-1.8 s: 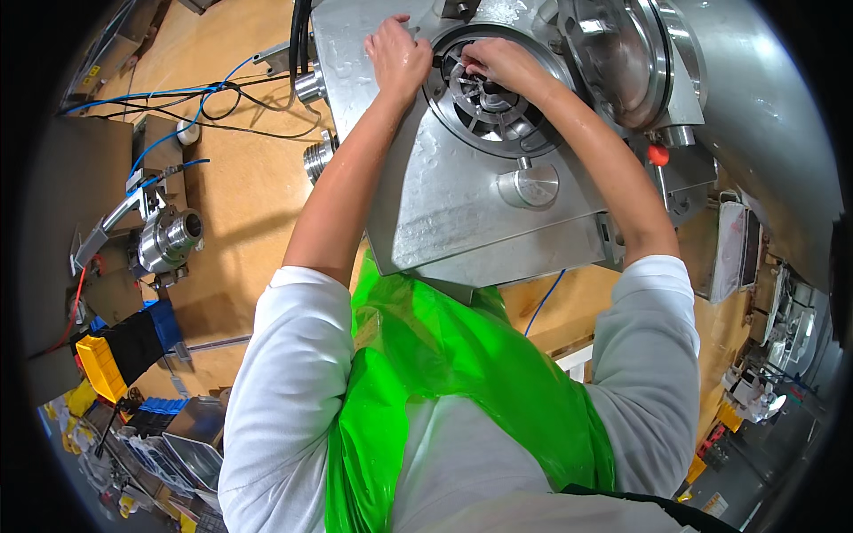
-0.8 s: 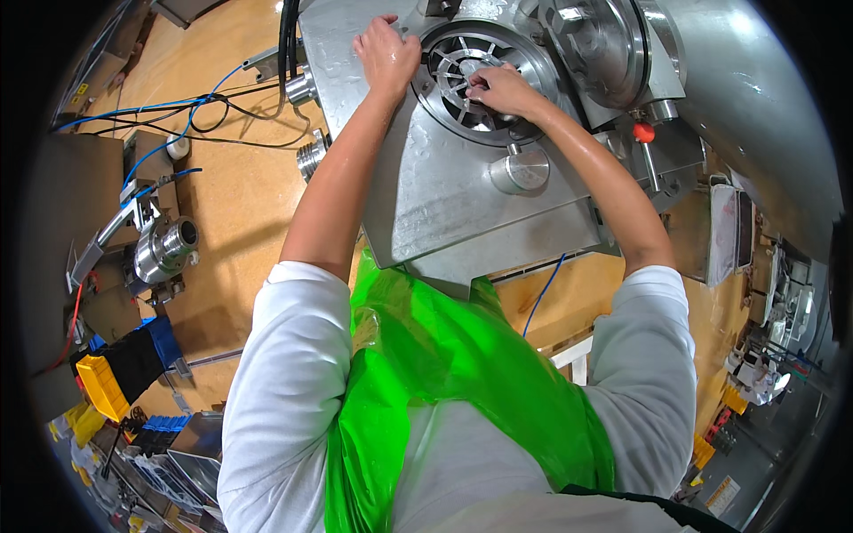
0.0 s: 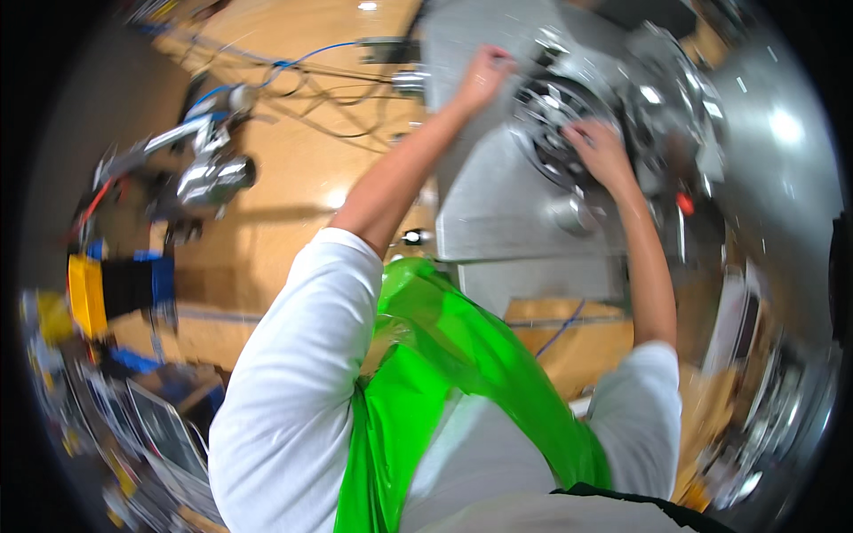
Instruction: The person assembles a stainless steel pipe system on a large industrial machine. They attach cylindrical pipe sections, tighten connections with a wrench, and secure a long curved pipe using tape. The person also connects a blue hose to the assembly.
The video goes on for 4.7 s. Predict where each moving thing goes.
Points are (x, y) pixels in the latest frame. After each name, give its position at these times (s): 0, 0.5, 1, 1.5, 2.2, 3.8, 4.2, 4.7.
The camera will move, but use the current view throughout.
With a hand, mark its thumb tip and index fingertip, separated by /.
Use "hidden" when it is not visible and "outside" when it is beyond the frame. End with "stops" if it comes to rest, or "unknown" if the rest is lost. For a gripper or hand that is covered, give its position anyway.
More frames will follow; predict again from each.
round slotted steel rotor: (557, 123) (562, 200) hidden hidden hidden hidden hidden hidden
steel pipe with white band and coupling nuts: hidden (253, 483) (253, 483) (264, 478) (262, 498) (286, 270) (322, 224) (312, 180)
left hand: (511, 63)/(504, 55) (277, 326)/(279, 318) (371, 453)/(381, 452) (257, 465)/(272, 481) (257, 491)/(265, 498) (308, 221)/(324, 249) (382, 231)/(379, 249) (373, 187)/(371, 205)
right hand: (570, 133)/(572, 128) (434, 138)/(422, 126) (269, 345)/(262, 340) (252, 409)/(252, 403) (275, 373)/(276, 363) (317, 201)/(319, 206) (421, 235)/(415, 221) (392, 196)/(395, 192)

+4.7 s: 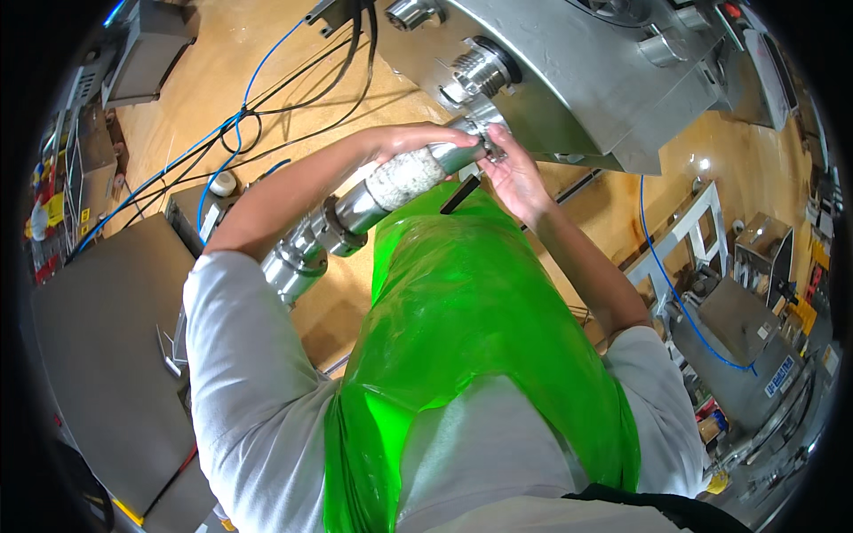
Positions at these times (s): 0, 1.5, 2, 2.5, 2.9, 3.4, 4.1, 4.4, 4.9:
steel pipe with white band and coupling nuts: (404, 180) (411, 131) (416, 124) (414, 138) (411, 139) (405, 146) (403, 152) stops
left hand: (470, 136)/(466, 154) (424, 170)/(404, 148) (425, 165)/(401, 145) (427, 160)/(404, 142) (419, 159)/(409, 154) (423, 158)/(414, 149) (423, 155)/(412, 147) (425, 149)/(413, 144) (422, 148)/(410, 143)
right hand: (496, 130)/(486, 125) (455, 112)/(457, 106) (453, 104)/(446, 102) (451, 101)/(443, 96) (454, 95)/(445, 95) (488, 122)/(468, 115) (457, 92)/(446, 96) (488, 114)/(460, 118) (481, 102)/(458, 95)

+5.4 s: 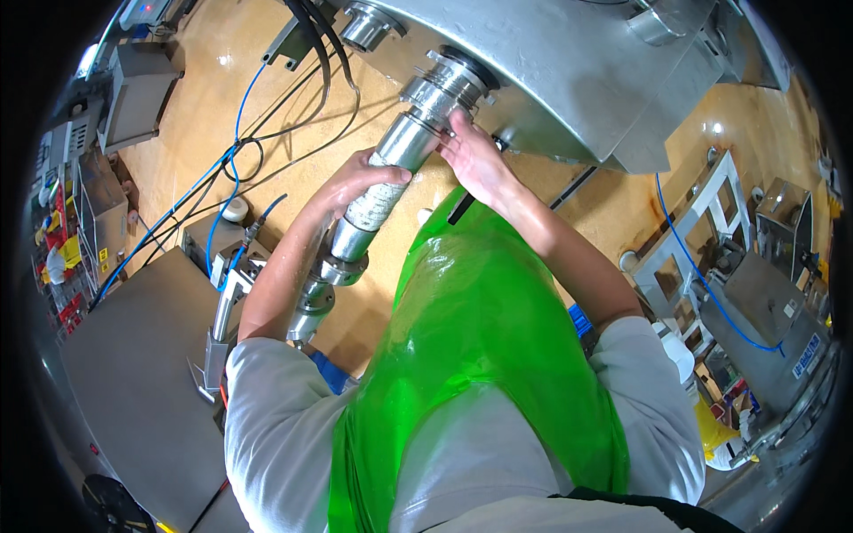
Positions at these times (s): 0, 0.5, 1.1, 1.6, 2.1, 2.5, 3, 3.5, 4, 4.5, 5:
steel pipe with white band and coupling nuts: (375, 199) (375, 198) (376, 200) (377, 198) (377, 198) (377, 196) (379, 187) stops
left hand: (408, 178)/(400, 169) (409, 176)/(401, 169) (411, 175)/(402, 166) (414, 172)/(404, 161) (415, 170)/(404, 159) (415, 170)/(407, 160) (403, 80)/(417, 94) (412, 90)/(420, 93) (406, 80)/(417, 88) (411, 82)/(418, 91) (408, 82)/(400, 89)
right hand: (455, 115)/(433, 114) (439, 102)/(431, 96) (459, 108)/(431, 95) (466, 110)/(441, 101) (484, 99)/(444, 91) (484, 110)/(449, 99) (462, 114)/(490, 86) (460, 120)/(484, 92) stops

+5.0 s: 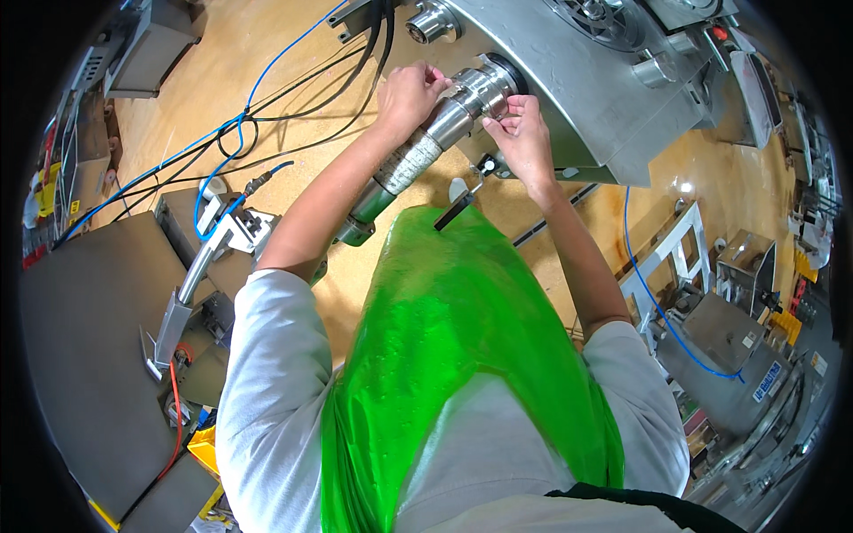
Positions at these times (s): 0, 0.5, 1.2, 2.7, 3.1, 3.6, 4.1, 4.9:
left hand: (447, 79)/(436, 84) (460, 85)/(446, 90) (448, 87)/(448, 100) (431, 91)/(434, 99) (346, 89)/(354, 88) (368, 259)/(381, 258) (417, 181)/(402, 163) (401, 188)/(384, 165)
right hand: (486, 120)/(510, 102) (493, 119)/(491, 107) (493, 129)/(490, 136) (462, 115)/(458, 113) (474, 118)/(473, 125) (455, 153)/(447, 160) (376, 230)/(318, 189) (365, 220)/(320, 177)

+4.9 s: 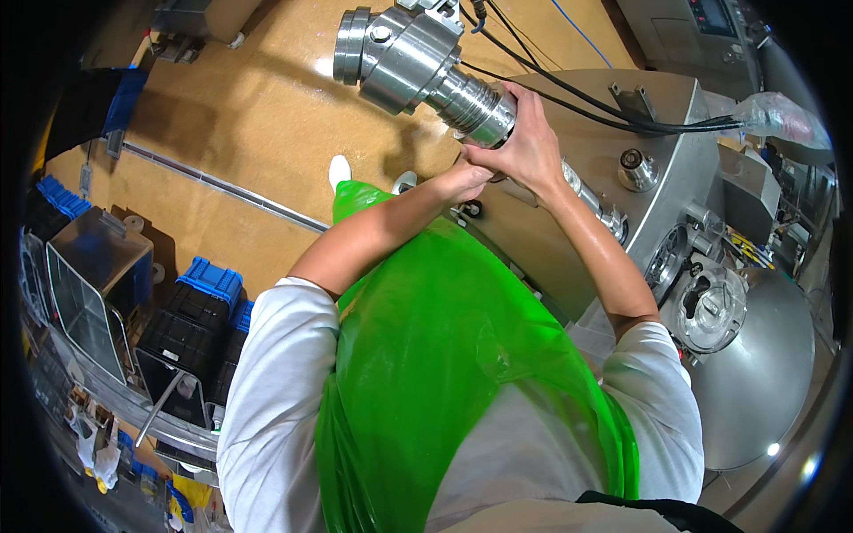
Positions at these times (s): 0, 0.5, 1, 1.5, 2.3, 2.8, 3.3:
left hand: (499, 168)/(510, 141) (507, 146)/(510, 127) (516, 152)/(514, 135) (519, 146)/(518, 136) (516, 152)/(517, 143) stops
right hand: (473, 147)/(511, 86) (461, 138)/(500, 76) (472, 144)/(510, 84) (470, 142)/(512, 81) (455, 133)/(496, 68) (455, 145)/(492, 76) (460, 142)/(492, 73)

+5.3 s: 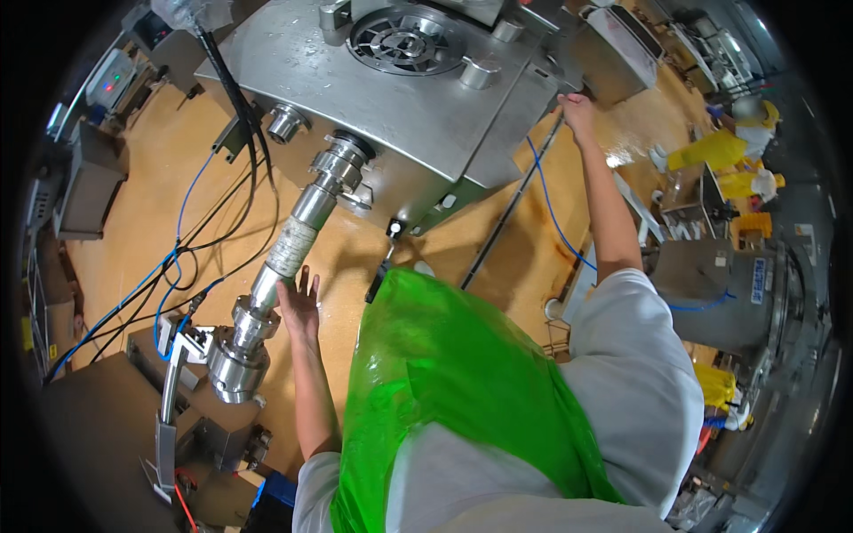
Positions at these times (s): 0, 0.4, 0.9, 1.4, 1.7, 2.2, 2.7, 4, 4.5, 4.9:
large steel wrench: hidden (557, 68) (619, 102) (404, 176) (405, 175) (397, 209) (405, 189) (398, 174) stops
left hand: (275, 282)/(284, 266) (315, 303)/(312, 292) (414, 218)/(407, 201) (381, 154)/(400, 164) (370, 157)/(390, 163) (392, 197)/(390, 201) (392, 175)/(398, 182) (308, 167)/(302, 170) stops
right hand: (551, 91)/(565, 90) (554, 63)/(564, 65) (614, 157)/(610, 159) (476, 188)/(482, 181) (461, 177)/(470, 170) (437, 246)/(446, 245) (469, 234)/(472, 225) (454, 187)/(473, 185) (451, 182)/(468, 181) (457, 192)/(468, 191)

